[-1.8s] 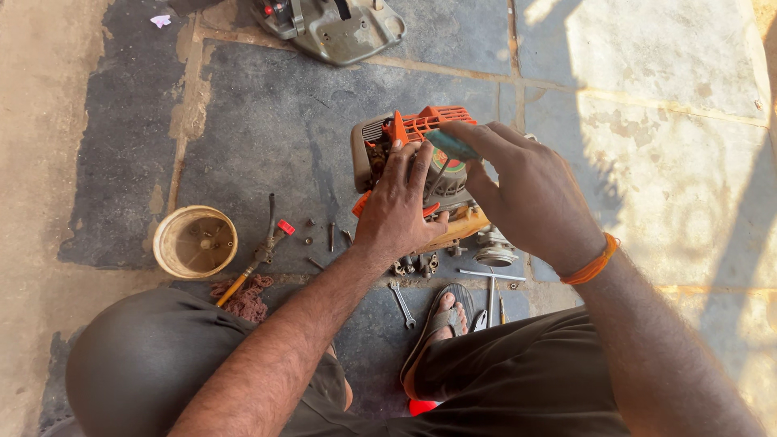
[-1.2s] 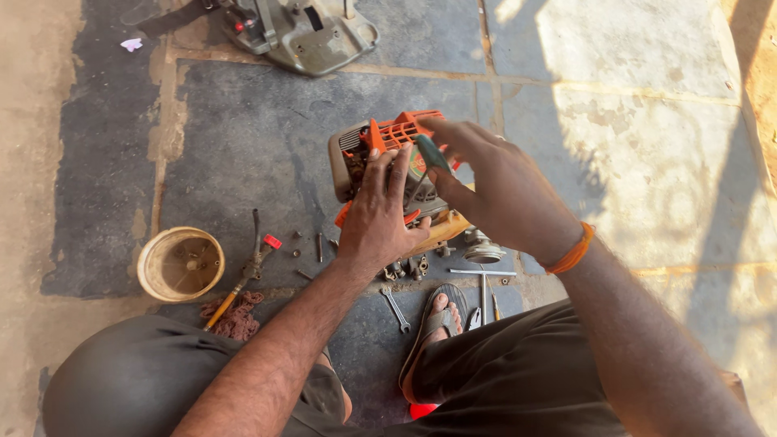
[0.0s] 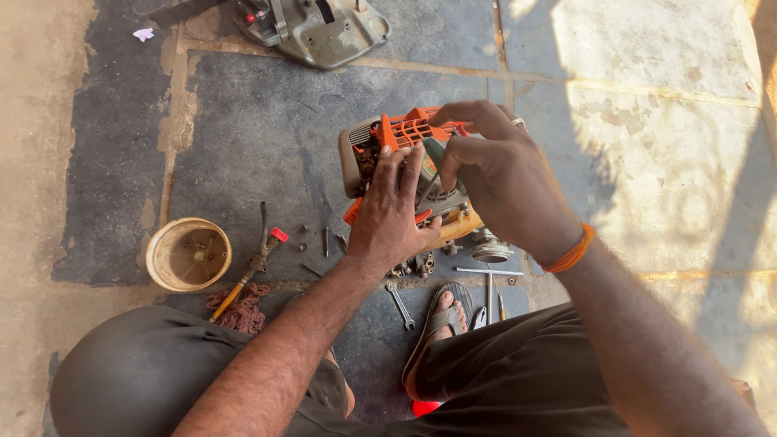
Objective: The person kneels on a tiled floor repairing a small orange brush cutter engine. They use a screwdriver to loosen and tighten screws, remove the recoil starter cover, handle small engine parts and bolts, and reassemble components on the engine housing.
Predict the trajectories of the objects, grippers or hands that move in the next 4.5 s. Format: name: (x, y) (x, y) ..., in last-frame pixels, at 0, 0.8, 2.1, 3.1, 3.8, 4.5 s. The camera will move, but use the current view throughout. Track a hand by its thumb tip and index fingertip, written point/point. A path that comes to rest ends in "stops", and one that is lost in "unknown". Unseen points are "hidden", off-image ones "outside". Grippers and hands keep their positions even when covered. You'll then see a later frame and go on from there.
teal T-handle screwdriver: (435, 165) (457, 178) (512, 140) (508, 158) (502, 172) (496, 170)
left hand: (439, 220)/(417, 147) (438, 220)/(418, 147) (435, 215)/(414, 142) (441, 228)/(424, 154) (451, 219)/(424, 155) (456, 216)/(425, 155)
right hand: (458, 166)/(447, 173) (456, 157)/(445, 161) (518, 129)/(531, 121) (497, 158)/(533, 140) (505, 127)/(540, 149) (504, 118)/(530, 140)

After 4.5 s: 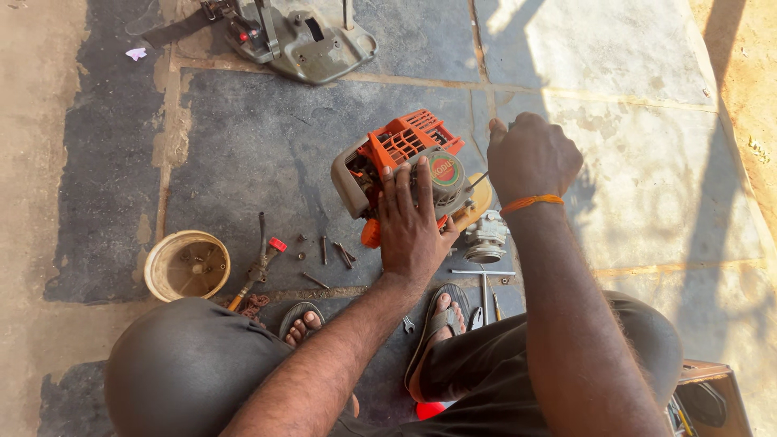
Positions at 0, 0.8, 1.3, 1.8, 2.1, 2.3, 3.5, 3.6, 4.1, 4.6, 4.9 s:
teal T-handle screwdriver: (486, 174) (484, 180) (494, 176) (483, 159) (487, 144) (488, 157) (485, 147) (482, 150) (480, 151) (488, 148) (489, 149)
left hand: (450, 220)/(419, 162) (439, 228)/(419, 162) (420, 233)/(423, 152) (413, 218)/(407, 137) (418, 220)/(402, 139) (405, 213)/(378, 139) (414, 200)/(397, 185) (409, 202)/(401, 191) (405, 205)/(395, 198) stops
right hand: (491, 125)/(516, 145) (502, 147)/(509, 153) (448, 189)/(473, 157) (468, 169)/(478, 144) (481, 154)/(482, 123) (496, 145)/(479, 160) (472, 172)/(501, 130) (470, 180)/(487, 167) (458, 175)/(465, 175) (459, 180)/(462, 168) (464, 177)/(462, 164)

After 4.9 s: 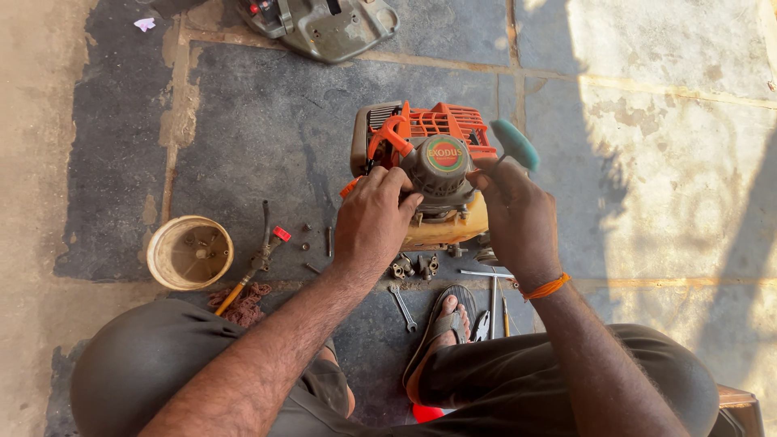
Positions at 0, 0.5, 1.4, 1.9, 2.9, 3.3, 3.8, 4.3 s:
teal T-handle screwdriver: (509, 151) (511, 147) (373, 306) (364, 312) stops
right hand: (479, 178)/(478, 163) (478, 180)/(478, 169) (379, 320)/(384, 320) (399, 300)/(406, 278) (454, 198)/(473, 191) (459, 200)/(475, 185) stops

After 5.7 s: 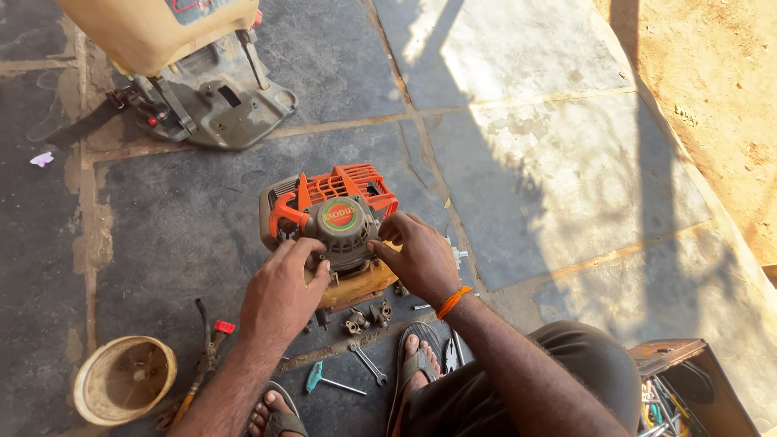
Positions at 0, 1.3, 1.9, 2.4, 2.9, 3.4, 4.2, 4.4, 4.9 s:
left hand: (326, 267)/(318, 254) (323, 262)/(312, 255) (322, 258)/(310, 250) (322, 241)/(337, 267) (321, 278)/(296, 256) (311, 237)/(287, 233) (325, 244)/(293, 232) stops
right hand: (369, 247)/(385, 238) (367, 249)/(376, 239) (365, 242)/(372, 231) (382, 231)/(384, 217) (394, 274)/(386, 252) (371, 260)/(374, 246) (364, 249)/(375, 243) stops

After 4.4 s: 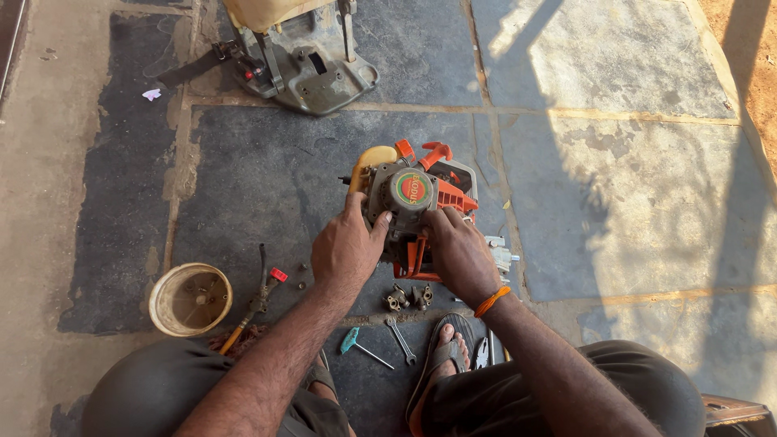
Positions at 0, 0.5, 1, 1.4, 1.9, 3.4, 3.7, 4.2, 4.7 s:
left hand: (387, 218)/(359, 200) (386, 220)/(358, 201) (393, 241)/(356, 199) (386, 242)/(351, 202) (187, 131)/(179, 125) (97, 158)/(109, 177) (100, 153)/(114, 177) (72, 170)/(107, 192) (299, 183)/(313, 202)
right hand: (423, 230)/(428, 221) (419, 229)/(433, 225) (421, 234)/(426, 219) (416, 232)/(426, 226) (411, 242)/(425, 216) (697, 219)/(640, 149) (698, 230)/(640, 164) (674, 212)/(620, 159) (438, 245)/(446, 227)

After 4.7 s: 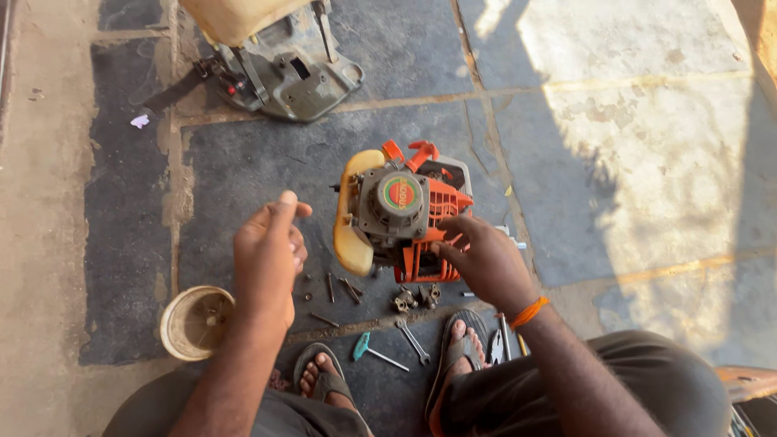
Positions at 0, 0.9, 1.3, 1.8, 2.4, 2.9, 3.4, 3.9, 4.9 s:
left hand: (287, 202)/(304, 218) (373, 220)/(372, 237) (377, 219)/(375, 236) (382, 221)/(379, 237) (386, 222)/(381, 239) (388, 221)/(383, 236) (388, 220)/(382, 236) (389, 221)/(383, 235) (394, 224)/(387, 238)
right hand: (437, 245)/(444, 225) (415, 241)/(432, 239) (420, 244)/(432, 230) stops

